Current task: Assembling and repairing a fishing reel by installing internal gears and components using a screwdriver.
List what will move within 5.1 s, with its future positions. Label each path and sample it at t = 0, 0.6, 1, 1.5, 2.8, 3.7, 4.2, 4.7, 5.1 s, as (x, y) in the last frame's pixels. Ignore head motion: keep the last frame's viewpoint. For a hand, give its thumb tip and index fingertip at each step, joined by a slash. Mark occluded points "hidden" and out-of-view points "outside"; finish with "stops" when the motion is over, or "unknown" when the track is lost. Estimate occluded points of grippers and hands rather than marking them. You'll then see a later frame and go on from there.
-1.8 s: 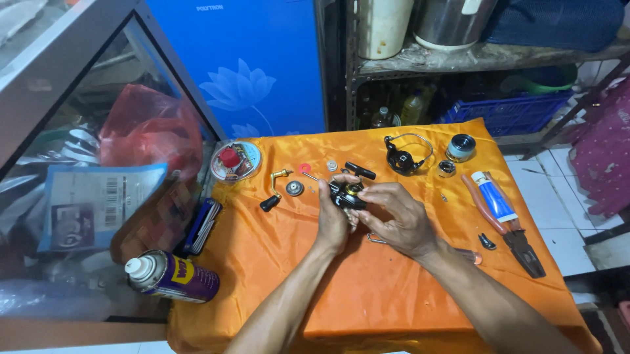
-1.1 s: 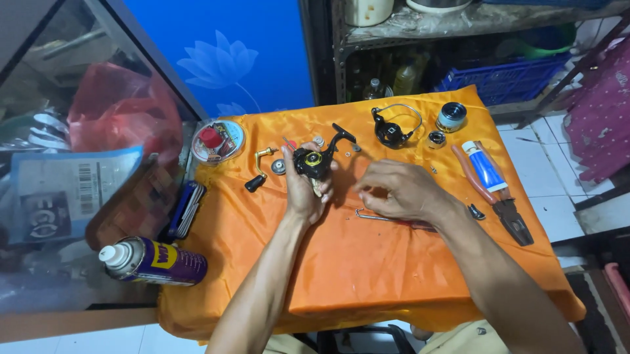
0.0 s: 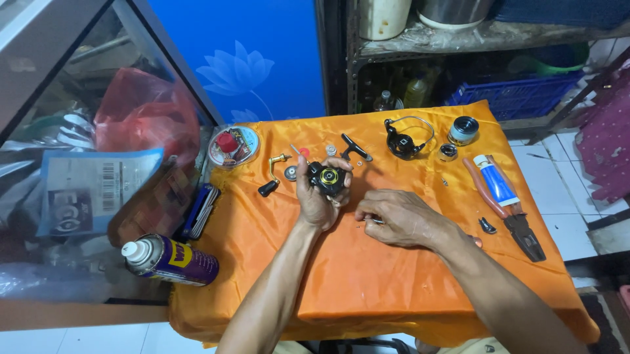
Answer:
black and gold fishing reel body: (329, 177) (331, 175) (339, 178) (344, 183) (345, 185) (345, 184) (345, 185) (347, 192) (348, 190)
red-handled screwdriver: (472, 241) (472, 241) (472, 241) (472, 241) (472, 241) (472, 241) (421, 225) (399, 206) (392, 206)
left hand: (302, 157)/(349, 163) (317, 168)/(335, 152) (326, 173)/(343, 152) (328, 165)/(358, 150) (336, 164)/(353, 146) (327, 158)/(357, 146) (328, 160)/(357, 148) (335, 164)/(365, 151) (337, 164)/(364, 152)
right hand: (368, 227)/(372, 222) (370, 192)/(356, 189) (367, 190)/(357, 190) (361, 196)/(352, 187) (362, 195)/(352, 176) (404, 224)/(408, 207) (429, 240)/(428, 227) (414, 216)/(419, 205) (407, 216)/(411, 204)

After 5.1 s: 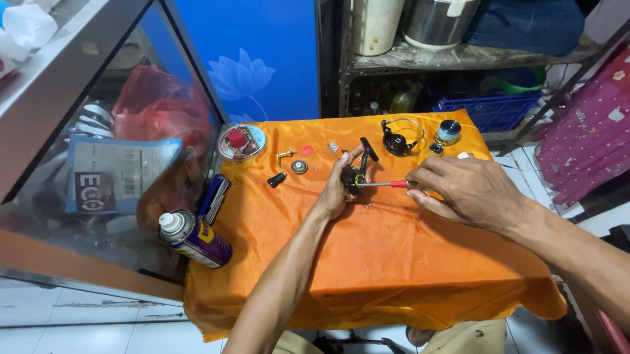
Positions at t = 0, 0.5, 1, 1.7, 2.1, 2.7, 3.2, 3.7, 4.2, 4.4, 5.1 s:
black and gold fishing reel body: (354, 178) (354, 177) (355, 177) (356, 177) (356, 177) (354, 176) (384, 183) (381, 190) (357, 183) (355, 179) (353, 180)
red-handled screwdriver: (398, 184) (397, 182) (397, 182) (396, 184) (395, 187) (397, 186) (433, 187) (438, 187) (423, 174) (416, 175) (406, 178)
left hand: (346, 152)/(367, 145) (346, 152)/(367, 144) (347, 153)/(366, 145) (348, 154)/(367, 144) (348, 155)/(366, 144) (347, 153)/(363, 145) (378, 160)/(397, 155) (372, 165)/(394, 159) (348, 159)/(369, 151) (347, 154)/(368, 148) (347, 159)/(364, 148)
right hand: (411, 191)/(414, 182) (409, 188)/(413, 182) (409, 190)/(413, 181) (408, 189)/(413, 182) (407, 192)/(413, 183) (409, 193)/(413, 184) (446, 195)/(452, 184) (448, 196)/(452, 185) (433, 181)/(437, 176) (426, 180)/(432, 177) (418, 188)/(425, 184)

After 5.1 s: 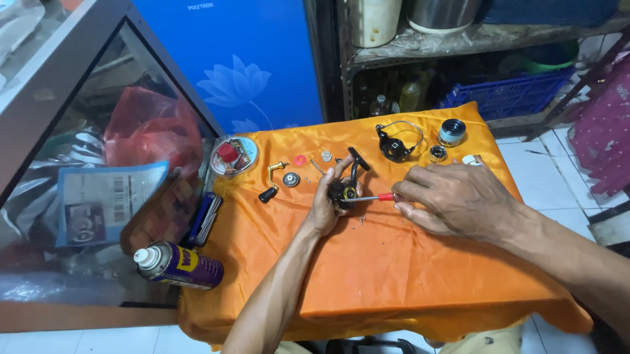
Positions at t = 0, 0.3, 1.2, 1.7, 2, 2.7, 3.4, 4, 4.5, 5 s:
black and gold fishing reel body: (343, 191) (343, 192) (346, 195) (347, 196) (347, 196) (349, 195) (351, 195) (354, 196) stops
left hand: (334, 171)/(354, 156) (334, 170)/(355, 155) (339, 173)/(354, 156) (341, 174)/(355, 157) (341, 175)/(354, 158) (341, 175)/(356, 157) (343, 175)/(358, 160) (347, 177)/(361, 163) stops
right hand: (400, 207)/(410, 200) (401, 208)/(409, 199) (402, 208)/(403, 191) (398, 205)/(401, 196) (394, 213)/(403, 199) (394, 205)/(412, 201) (404, 226)/(396, 201) (394, 225)/(395, 207) (388, 209)/(393, 212) (393, 211)/(395, 215)

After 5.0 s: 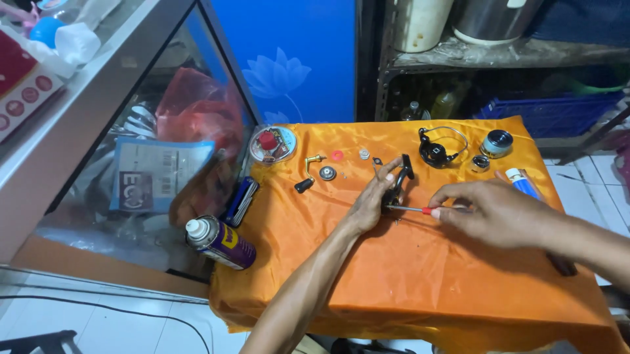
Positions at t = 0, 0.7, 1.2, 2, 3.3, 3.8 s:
black and gold fishing reel body: (393, 195) (389, 196) (381, 193) (378, 190) (366, 185) (360, 183)
red-handled screwdriver: (427, 210) (425, 211) (429, 211) (420, 206) (430, 194) (379, 191)
left hand: (392, 174)/(402, 158) (386, 174)/(403, 158) (361, 164)/(405, 166) (372, 166)/(395, 153) (359, 166)/(385, 154) (349, 164)/(376, 152)
right hand: (434, 213)/(434, 218) (432, 222)/(426, 210) (445, 229)/(435, 211) (458, 213)/(435, 209) (442, 215)/(434, 188) (374, 206)/(387, 189)

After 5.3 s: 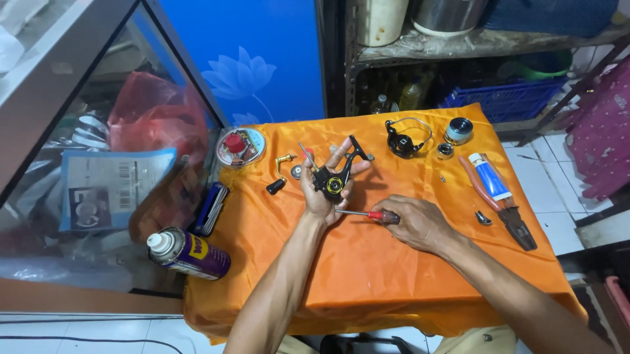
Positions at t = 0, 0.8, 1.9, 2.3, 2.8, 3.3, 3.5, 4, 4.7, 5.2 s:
red-handled screwdriver: (374, 214) (393, 189) (364, 169) (374, 173) (398, 200) (395, 200) (395, 198) stops
left hand: (306, 155)/(350, 142) (303, 155)/(362, 150) (305, 152)/(365, 145) (305, 154)/(363, 149) (307, 155)/(357, 154) (311, 155)/(360, 154) (313, 156)/(360, 154) (320, 157)/(362, 156) (318, 158)/(360, 156) (316, 161)/(358, 151)
right hand: (378, 222)/(373, 213) (380, 199)/(383, 200) (346, 190)/(357, 184) (364, 191)/(377, 178) (413, 215)/(410, 197) (410, 214)/(409, 195) (409, 214)/(409, 195) (401, 207)/(417, 203) (406, 206)/(420, 197) (402, 204)/(416, 197)

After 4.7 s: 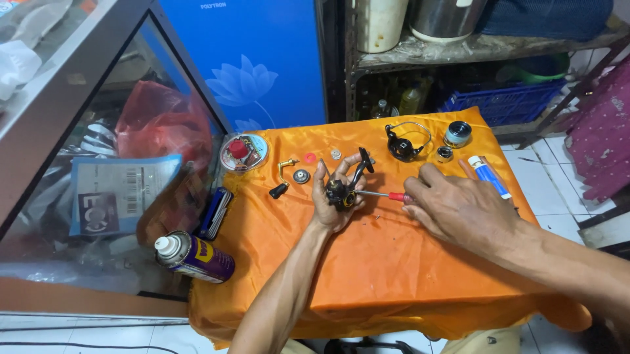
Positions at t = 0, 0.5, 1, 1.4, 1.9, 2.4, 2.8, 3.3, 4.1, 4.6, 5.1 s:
red-handled screwdriver: (397, 197) (396, 195) (397, 196) (392, 194) (392, 195) (394, 199) (393, 200) (393, 201) (397, 202) (396, 196) (383, 200)
right hand: (408, 207)/(421, 198) (404, 204)/(418, 198) (405, 207)/(413, 199) (411, 202)/(408, 191) (423, 204)/(409, 199) (406, 214)/(410, 208) (402, 204)/(396, 204) (398, 204)/(392, 199) (402, 212)/(394, 200) (414, 214)/(405, 199) (404, 215)/(394, 202)

